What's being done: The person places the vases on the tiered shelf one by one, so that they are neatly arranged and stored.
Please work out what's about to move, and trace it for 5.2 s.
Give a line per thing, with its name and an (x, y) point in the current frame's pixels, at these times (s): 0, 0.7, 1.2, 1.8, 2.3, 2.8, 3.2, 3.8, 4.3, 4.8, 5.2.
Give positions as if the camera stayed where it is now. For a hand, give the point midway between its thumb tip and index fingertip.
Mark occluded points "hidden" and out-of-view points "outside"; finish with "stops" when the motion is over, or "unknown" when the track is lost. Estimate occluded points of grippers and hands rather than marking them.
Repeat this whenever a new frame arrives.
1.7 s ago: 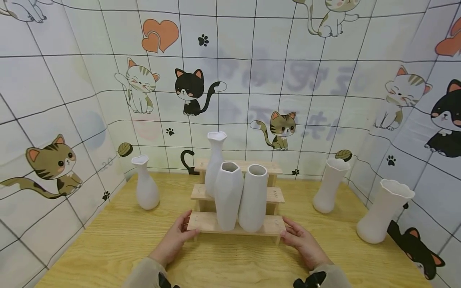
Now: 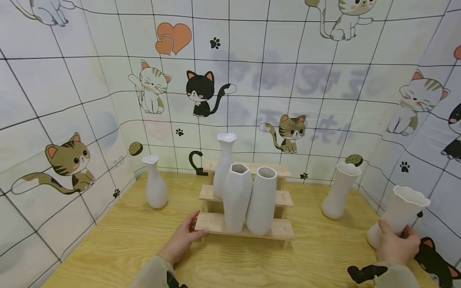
white vase with wide ruffled rim: (396, 217) (396, 217) (393, 216) (369, 201) (347, 187) (333, 179) (324, 173) (312, 169) (299, 168) (292, 168) (287, 167)
right hand: (394, 218) (396, 218) (393, 216) (371, 200) (346, 188) (333, 179) (324, 173) (312, 169) (301, 167) (293, 168) (288, 167)

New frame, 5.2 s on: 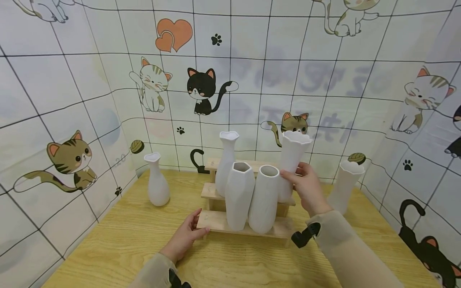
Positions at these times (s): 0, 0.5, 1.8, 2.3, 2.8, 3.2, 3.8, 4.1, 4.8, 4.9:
white vase with wide ruffled rim: (290, 166) (287, 166) (278, 163) (276, 162) stops
right hand: (290, 166) (287, 166) (282, 166) (280, 166) (278, 166) (278, 167) (278, 168) (283, 169) (334, 182) (339, 184)

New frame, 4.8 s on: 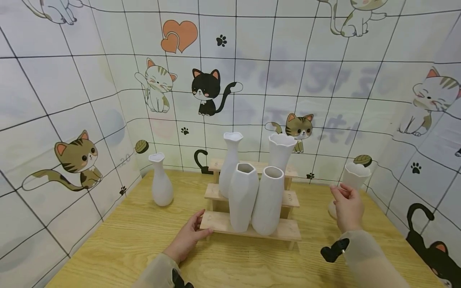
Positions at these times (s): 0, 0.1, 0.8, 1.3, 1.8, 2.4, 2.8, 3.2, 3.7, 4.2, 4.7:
white vase with wide ruffled rim: (350, 182) (350, 182) (348, 190) (348, 190) (347, 190) (348, 190) (348, 180) (345, 168) (333, 150) (315, 139) (301, 138)
right hand: (339, 184) (345, 186) (354, 195) (348, 199) (347, 199) (348, 198) (346, 189) (342, 177) (329, 159) (311, 149) (299, 149)

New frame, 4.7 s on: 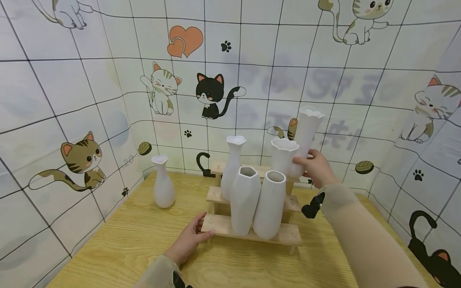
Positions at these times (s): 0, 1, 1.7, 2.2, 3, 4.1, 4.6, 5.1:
white vase with wide ruffled rim: (304, 142) (292, 135) stops
right hand: (301, 154) (292, 153) (291, 154) (292, 156) (315, 181) (300, 226) (298, 231) (298, 233)

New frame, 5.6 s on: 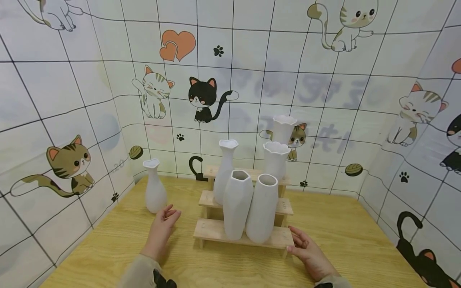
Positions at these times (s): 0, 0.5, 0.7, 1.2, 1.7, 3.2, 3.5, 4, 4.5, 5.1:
white narrow-necked vase: (155, 188) (155, 188) (154, 188) (155, 187) (155, 187) (161, 176) (167, 168) (179, 155) (192, 146) (201, 140)
left hand: (178, 207) (155, 192) (153, 189) (155, 190) (157, 194) (165, 182) (171, 175) (182, 163) (196, 154) (205, 148)

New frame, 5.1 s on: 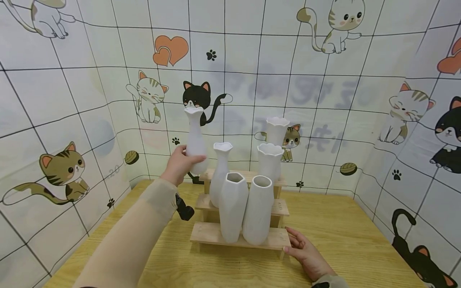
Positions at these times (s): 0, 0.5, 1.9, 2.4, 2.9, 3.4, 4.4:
white narrow-necked vase: (196, 143) (204, 145) (214, 141) (215, 141) (217, 140) (216, 140) hidden
left hand: (200, 151) (208, 152) (215, 154) stops

